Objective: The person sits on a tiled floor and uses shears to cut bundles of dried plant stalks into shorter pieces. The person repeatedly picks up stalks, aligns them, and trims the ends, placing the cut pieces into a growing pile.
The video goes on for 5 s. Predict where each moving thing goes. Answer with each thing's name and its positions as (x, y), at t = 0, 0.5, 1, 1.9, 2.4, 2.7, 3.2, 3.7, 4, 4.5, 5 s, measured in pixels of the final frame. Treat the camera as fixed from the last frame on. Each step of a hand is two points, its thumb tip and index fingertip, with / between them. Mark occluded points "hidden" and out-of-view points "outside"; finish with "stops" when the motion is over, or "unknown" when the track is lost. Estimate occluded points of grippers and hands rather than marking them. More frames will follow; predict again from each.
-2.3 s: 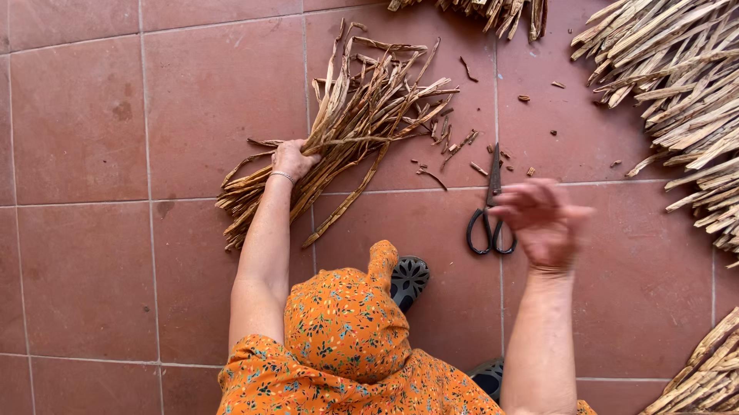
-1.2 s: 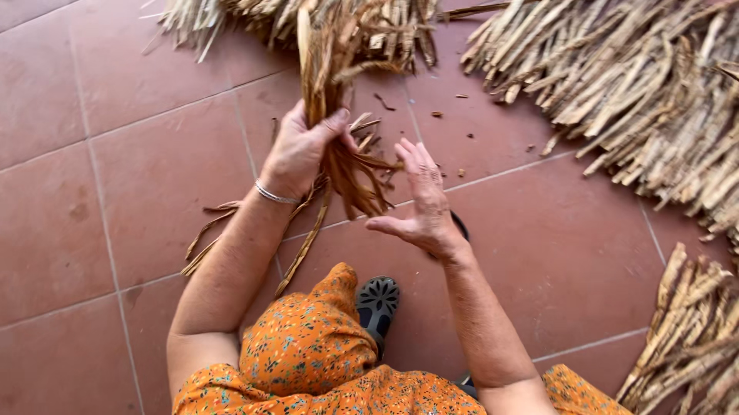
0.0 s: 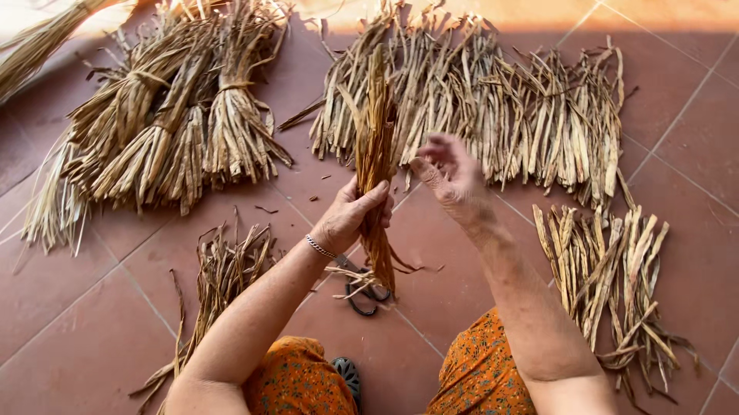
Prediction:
bundle of dried stalks: (374, 184) (387, 195) (392, 188) (393, 201) (389, 200) (407, 196) (404, 199) (398, 200) (400, 200) (405, 205) (409, 210)
left hand: (383, 187)/(388, 180) (402, 204)/(401, 197) (402, 189)/(403, 183) (398, 189)/(395, 175) (390, 183)/(388, 177) (402, 201)/(401, 193) (402, 197)/(400, 189) (390, 186)/(392, 182) (401, 197)/(401, 185) (389, 185)/(390, 175) (397, 191)/(402, 174)
right hand: (415, 167)/(425, 139) (459, 151)/(452, 149) (417, 168)/(422, 167) (422, 165)/(425, 168) (506, 124)/(501, 131) (440, 144)/(439, 150) (434, 145)/(431, 154) (417, 163)/(418, 154) (401, 177)/(404, 173) (441, 150)/(434, 158) (425, 158)/(420, 157)

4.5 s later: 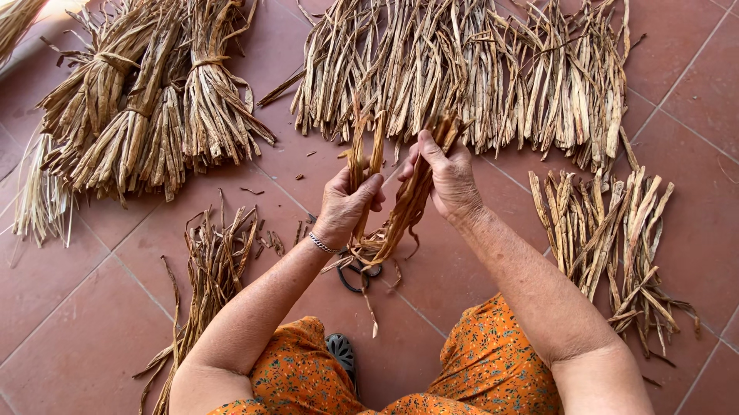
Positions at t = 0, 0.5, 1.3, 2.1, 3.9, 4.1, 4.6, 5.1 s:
bundle of dried stalks: (393, 196) (397, 201) (407, 190) (406, 197) hidden (442, 104) (328, 194) (289, 234)
left hand: (376, 177)/(378, 166) (384, 183)/(389, 164) (379, 194)/(386, 193) (382, 193)/(387, 181) (318, 246)/(309, 186) (354, 189)/(372, 213) (298, 139)/(308, 140) (249, 170)/(251, 174)
right hand: (424, 137)/(419, 146) (410, 147)/(406, 146) (434, 130)/(426, 120) (417, 139)/(407, 150) unknown

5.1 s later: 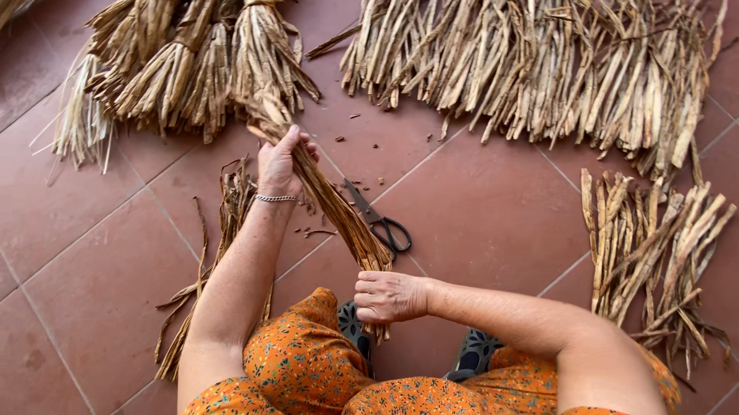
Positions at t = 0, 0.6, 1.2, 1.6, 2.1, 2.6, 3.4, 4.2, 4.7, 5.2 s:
black metal shears: (375, 219) (375, 219) (372, 217) (369, 216) (424, 172) (384, 169) (384, 171) (409, 156) (400, 162) (411, 154)
bundle of dried stalks: (326, 202) (298, 161) (305, 165) (308, 165) (305, 169) (300, 172) (300, 174) (285, 165) stops
left hand: (294, 128)/(294, 132) (307, 137)/(307, 141) (320, 156)/(322, 151) (308, 141)/(321, 145) (313, 146)/(314, 133) (311, 147)/(309, 141) (313, 149)/(314, 145) (291, 147)/(292, 142) (290, 151)/(295, 148) (291, 151)/(299, 153)
right hand: (372, 315)/(375, 311) (346, 307)/(338, 304) (386, 242)/(388, 227) (381, 246)/(383, 228) (416, 180)/(413, 176) (381, 193)/(383, 170) (379, 196)/(381, 168) (409, 176)/(395, 154) (400, 180)/(390, 155) (411, 171)/(392, 162)

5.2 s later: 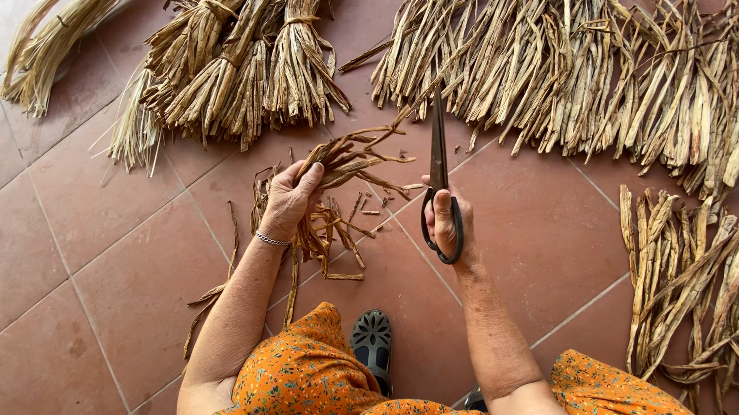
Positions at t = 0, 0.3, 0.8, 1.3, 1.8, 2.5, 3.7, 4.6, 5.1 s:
black metal shears: (440, 182) (413, 199) (398, 200) (390, 204) (398, 198) (401, 197) (438, 185) (432, 186) (422, 194)
bundle of dried stalks: (314, 182) (305, 180) (306, 182) (312, 182) (330, 189) (328, 187) (288, 184) (297, 191) (291, 188)
left hand: (318, 167)/(326, 168) (304, 157)/(314, 160) (304, 156)/(314, 159) (317, 162)/(326, 161) (338, 175)/(342, 168) (337, 176)/(338, 161) (287, 160)/(288, 173) (296, 173)/(297, 188) (285, 166)/(287, 185)
right hand: (441, 195)/(422, 180) (431, 210)/(400, 197) (397, 216)/(393, 192) (405, 215)/(379, 199) (401, 213)/(390, 190) (423, 204)/(385, 193) (450, 190)/(424, 181) (445, 195)/(422, 175) (436, 198)/(408, 198)

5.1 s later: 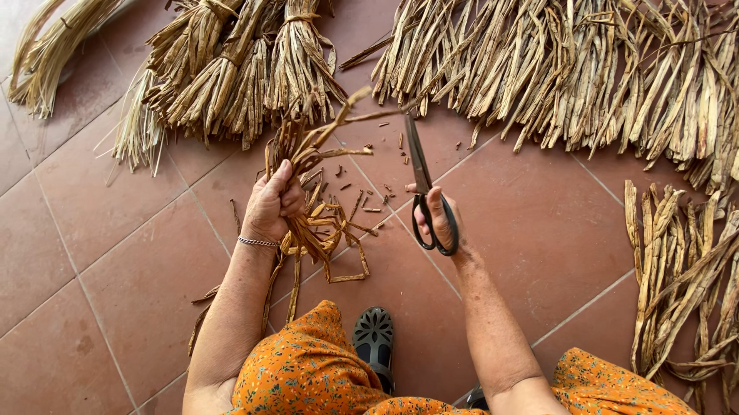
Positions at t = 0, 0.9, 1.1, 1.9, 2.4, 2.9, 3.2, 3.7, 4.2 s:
black metal shears: (424, 188) (419, 193) (417, 192) (375, 219) (370, 220) (365, 219) (367, 218) (394, 223) (390, 238)
bundle of dried stalks: (291, 184) (285, 188) (284, 186) (289, 191) (290, 189) (304, 187) (307, 186) (313, 183) (317, 188)
left hand: (284, 163)/(287, 181) (273, 166)/(281, 185) (274, 165)/(282, 183) (294, 167)/(293, 176) (296, 164)/(296, 171) (316, 169)/(313, 169) (319, 170)/(312, 168) (316, 167)/(320, 161) (330, 175)/(328, 162)
right hand: (437, 192)/(410, 192) (448, 201)/(400, 189) (448, 199)/(400, 191) (383, 227)/(371, 213) (382, 225)/(367, 211) (375, 222)/(361, 220) (376, 219)/(364, 228) (387, 235)/(400, 223) (401, 262)/(405, 243)

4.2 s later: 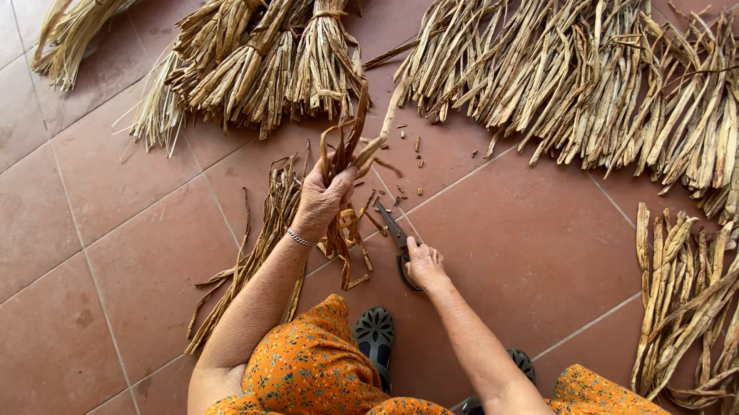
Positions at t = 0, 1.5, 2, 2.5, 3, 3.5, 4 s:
black metal shears: (400, 240) (385, 263) stops
bundle of dried stalks: (338, 182) (693, 283) (610, 341) (602, 353) (596, 336) (609, 287) hidden
left hand: (354, 171)/(352, 157) (381, 236)/(391, 218) (375, 254)/(382, 240) (376, 257)/(381, 245) (379, 258)/(384, 247) (311, 196)/(312, 191) (256, 253)/(241, 247)
right hand: (407, 264)/(413, 246) (628, 248)/(637, 244) (597, 383)/(593, 367) (566, 397)/(595, 380) (585, 392)/(592, 379) (571, 327)/(578, 313) (462, 257)/(459, 242)

